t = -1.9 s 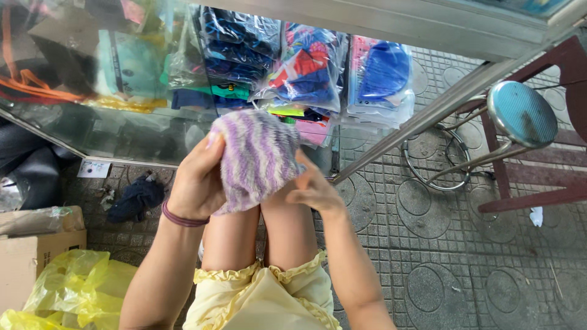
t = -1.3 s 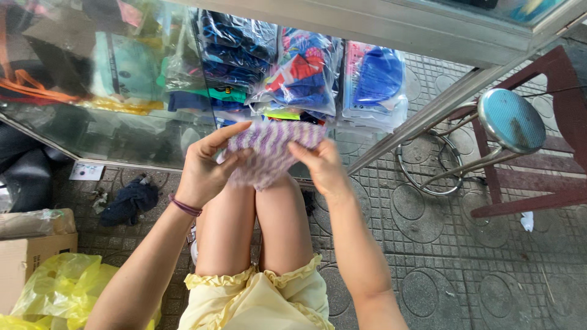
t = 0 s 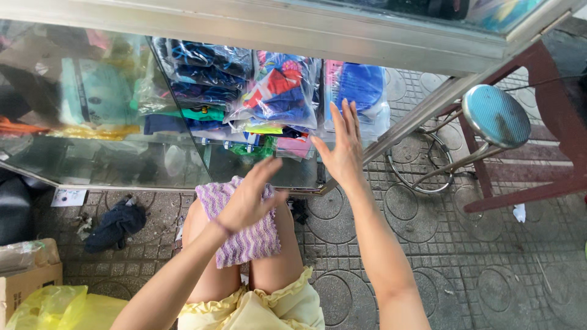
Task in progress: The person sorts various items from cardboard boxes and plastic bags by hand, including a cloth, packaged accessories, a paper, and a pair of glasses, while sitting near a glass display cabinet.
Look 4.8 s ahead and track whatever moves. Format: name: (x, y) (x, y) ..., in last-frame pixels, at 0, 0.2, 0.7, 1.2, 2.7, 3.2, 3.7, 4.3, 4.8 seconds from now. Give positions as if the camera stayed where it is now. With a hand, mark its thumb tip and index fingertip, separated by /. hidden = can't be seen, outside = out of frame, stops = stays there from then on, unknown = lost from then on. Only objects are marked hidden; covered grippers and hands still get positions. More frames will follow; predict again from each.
stack of packaged red and blue swimwear: (278, 94) (278, 94) (282, 92) (261, 93) (262, 99) (260, 94) (282, 92) (271, 88) (271, 88)
stack of packaged dark swimwear: (205, 73) (205, 73) (205, 73) (205, 73) (205, 73) (205, 73) (198, 81) (166, 79) (177, 79)
left hand: (281, 196)/(278, 163) (274, 127)/(277, 127) (268, 120)/(271, 133) (243, 114)/(255, 124) (237, 123)/(248, 129) (243, 121)/(251, 127) (251, 129)/(248, 126) (254, 126)/(248, 119) (249, 131)/(246, 124)
right hand: (313, 140)/(334, 105) (297, 122)/(330, 92) (298, 86)/(326, 77) (270, 83)/(283, 76) (294, 132)/(306, 123) (303, 121)/(317, 105) (226, 81)/(228, 46) (217, 103)/(210, 72) (204, 111)/(186, 77)

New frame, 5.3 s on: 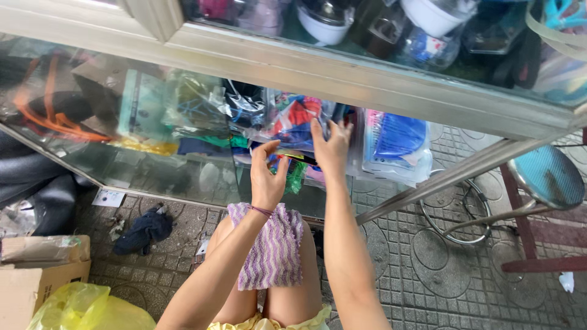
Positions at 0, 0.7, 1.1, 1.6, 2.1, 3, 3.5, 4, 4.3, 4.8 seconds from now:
stack of packaged red and blue swimwear: (297, 121) (288, 110) (282, 106) (282, 106) (325, 121) (280, 144) (270, 129) (266, 116) (306, 115) (307, 131)
clear packet with dark blue patterned item: hidden hidden hidden hidden (370, 138) (302, 146) (294, 147) (295, 143) (342, 135) hidden
left hand: (286, 158)/(277, 142) (295, 150)/(300, 109) (296, 149)/(301, 112) (309, 154)/(314, 116) (311, 112)/(317, 109) (277, 141)/(271, 130) (276, 156)/(266, 126) (288, 145)/(272, 114) (326, 122)/(311, 96) (331, 149)/(320, 113)
right hand: (316, 122)/(333, 119) (312, 63)/(325, 57) (305, 68)/(317, 63) (377, 51)/(377, 46) (392, 103)/(387, 90) (323, 120)/(330, 112) (307, 129)/(316, 113) (312, 134)/(324, 114) (361, 117)/(369, 98) (406, 45)/(414, 36)

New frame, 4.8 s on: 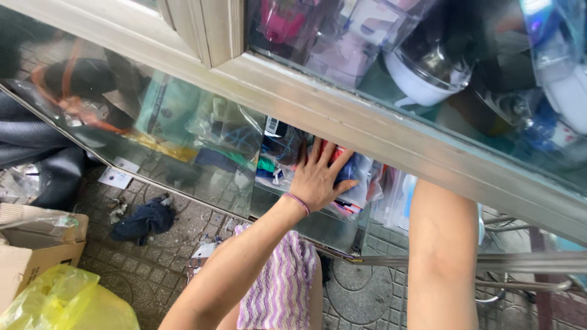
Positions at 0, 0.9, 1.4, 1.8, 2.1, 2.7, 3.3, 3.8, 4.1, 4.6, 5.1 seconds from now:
purple and white striped cloth: (279, 282) (279, 282) (279, 282) (279, 282) (279, 282) (279, 282) (279, 282) (298, 283) (304, 280) (310, 292) (329, 299)
stack of packaged red and blue swimwear: (341, 171) (387, 195) stops
stack of packaged dark swimwear: (257, 133) (257, 133) (257, 133) (244, 143) (218, 137) (232, 163) (302, 200) stops
left hand: (355, 183)/(352, 145) (356, 175)/(346, 143) (360, 189)/(357, 150) (328, 245)/(332, 214) (309, 250)/(310, 222) (292, 252)/(293, 233) (296, 279)/(292, 251) (296, 281)/(279, 242) (294, 271)/(268, 235) (291, 263)/(288, 256) (314, 274)/(289, 237)
right hand: (453, 86)/(462, 78) (405, 102)/(421, 97) (357, 117)/(373, 100) (270, 174)/(277, 117) (254, 159)/(257, 111) (282, 175)/(296, 141) (370, 274)/(374, 264) (327, 288)/(342, 268) (331, 284)/(345, 267) (330, 294)/(350, 268) (349, 294)/(345, 274)

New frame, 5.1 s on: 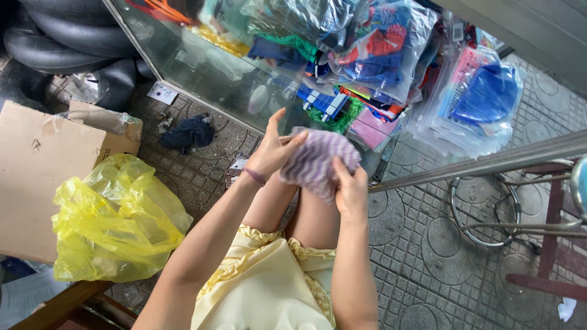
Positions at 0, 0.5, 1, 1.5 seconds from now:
purple and white striped cloth: (318, 161) (305, 164) (264, 160) (238, 153)
left hand: (303, 129)/(285, 106) (263, 150)/(302, 164) (251, 150)/(259, 144) (226, 145)/(236, 148)
right hand: (337, 159)/(335, 149) (330, 172)/(328, 156) (328, 147)/(320, 142) outside

